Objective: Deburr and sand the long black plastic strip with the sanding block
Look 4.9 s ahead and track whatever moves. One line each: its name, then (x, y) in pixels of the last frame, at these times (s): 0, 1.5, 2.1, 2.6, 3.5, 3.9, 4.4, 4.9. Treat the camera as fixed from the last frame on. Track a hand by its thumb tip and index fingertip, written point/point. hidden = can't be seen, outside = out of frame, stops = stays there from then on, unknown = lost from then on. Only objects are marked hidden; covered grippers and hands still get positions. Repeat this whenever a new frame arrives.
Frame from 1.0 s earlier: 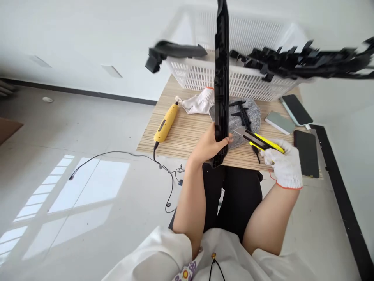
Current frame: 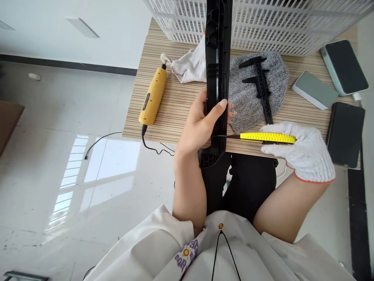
long black plastic strip: (217, 74) (216, 84) (219, 86) (221, 86) (218, 91) (221, 92) (223, 92) (225, 92)
yellow utility knife: (259, 137) (259, 136) (260, 132) (258, 144) (262, 136) (261, 137) (265, 127) (264, 133)
left hand: (229, 98)/(224, 95) (224, 98)/(220, 90) (222, 96)/(224, 97) (227, 97)/(225, 97) (219, 91)/(227, 93) (222, 92)/(229, 95) (224, 94)/(229, 98) (215, 87)/(227, 96)
right hand: (262, 142)/(263, 125) (260, 150)/(259, 130) (260, 149)/(259, 128) (259, 152)/(258, 133) (262, 146)/(261, 128) (262, 145)/(262, 127) (264, 143)/(265, 125) (265, 143)/(266, 125)

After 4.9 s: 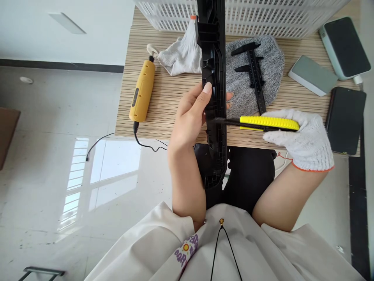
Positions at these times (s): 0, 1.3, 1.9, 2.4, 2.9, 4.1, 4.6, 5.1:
long black plastic strip: (215, 80) (221, 83) (221, 84) (220, 84) (220, 85) (208, 90) (208, 98) (211, 99)
yellow utility knife: (259, 123) (259, 117) (260, 114) (258, 121) (260, 114) (263, 112) (260, 121) (264, 107)
left hand: (202, 75)/(219, 86) (215, 81)/(223, 88) (216, 86)/(226, 93) (216, 85)/(224, 92) (215, 85)/(225, 93) (211, 78)/(220, 101) (216, 81)/(220, 91) (208, 75)/(221, 90)
right hand: (261, 133)/(261, 115) (262, 129)/(265, 110) (262, 129)/(266, 111) (261, 130)/(264, 112) (265, 129)/(268, 111) (266, 127)/(270, 109) (265, 130)/(266, 113) (266, 127)/(270, 109)

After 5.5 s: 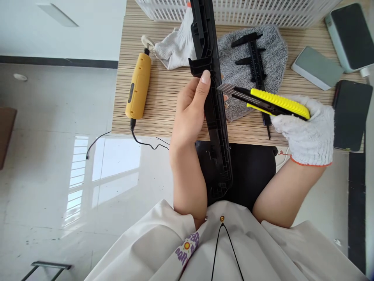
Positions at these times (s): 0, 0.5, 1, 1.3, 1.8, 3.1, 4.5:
yellow utility knife: (265, 101) (262, 115) (260, 118) (266, 100) (264, 108) (263, 101) (259, 108)
left hand: (209, 67)/(221, 80) (212, 72)/(222, 84) (213, 75)/(224, 85) (216, 79)/(226, 82) (211, 73)/(220, 78) (211, 81)/(220, 80) (211, 82)/(219, 80)

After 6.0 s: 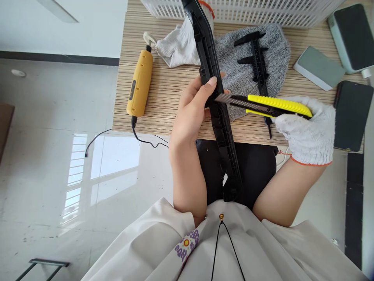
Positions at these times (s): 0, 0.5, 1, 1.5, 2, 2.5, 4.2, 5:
long black plastic strip: (217, 100) (216, 100) (215, 101) (222, 127) (222, 130) hidden (222, 137) (223, 142)
yellow utility knife: (265, 105) (266, 99) (264, 99) (266, 100) (261, 106) (260, 102) (250, 94) (250, 95)
left hand: (214, 75)/(225, 75) (215, 73)/(218, 72) (214, 73)/(216, 72) (207, 60)/(222, 85) (217, 65)/(221, 77) unknown
right hand: (272, 118)/(276, 101) (273, 115)/(275, 101) (271, 115)/(274, 101) (271, 115)/(273, 102) (268, 117)/(269, 104) (264, 119)/(266, 104) (356, 38)/outside (335, 35)/(373, 18)

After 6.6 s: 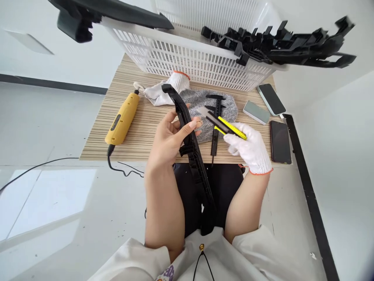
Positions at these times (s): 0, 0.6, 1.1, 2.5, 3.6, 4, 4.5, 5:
yellow utility knife: (223, 124) (218, 135) (219, 132) (217, 139) (218, 131) (217, 132) (218, 129) (216, 138)
left hand: (196, 122)/(189, 109) (172, 106)/(193, 114) (185, 110)/(190, 113) (191, 115)/(191, 112) (184, 112)/(191, 112) (183, 112)/(190, 113) (186, 114)/(191, 114) (187, 116)/(192, 117)
right hand: (224, 137)/(224, 128) (218, 145)/(219, 133) (219, 145)/(220, 134) (220, 142)/(222, 135) (220, 141)/(222, 134) (219, 142)/(221, 134) stops

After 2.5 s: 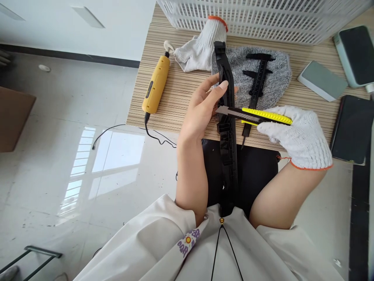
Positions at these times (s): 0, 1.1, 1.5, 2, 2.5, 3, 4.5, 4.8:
yellow utility knife: (255, 116) (259, 106) (258, 107) (260, 103) (255, 115) (255, 112) (255, 113) (257, 105)
left hand: (228, 79)/(227, 77) (219, 76)/(228, 78) (219, 76)/(227, 79) (222, 78)/(227, 80) (224, 80)/(229, 83) (224, 78)/(232, 75) (217, 72)/(231, 75) (219, 74)/(231, 76)

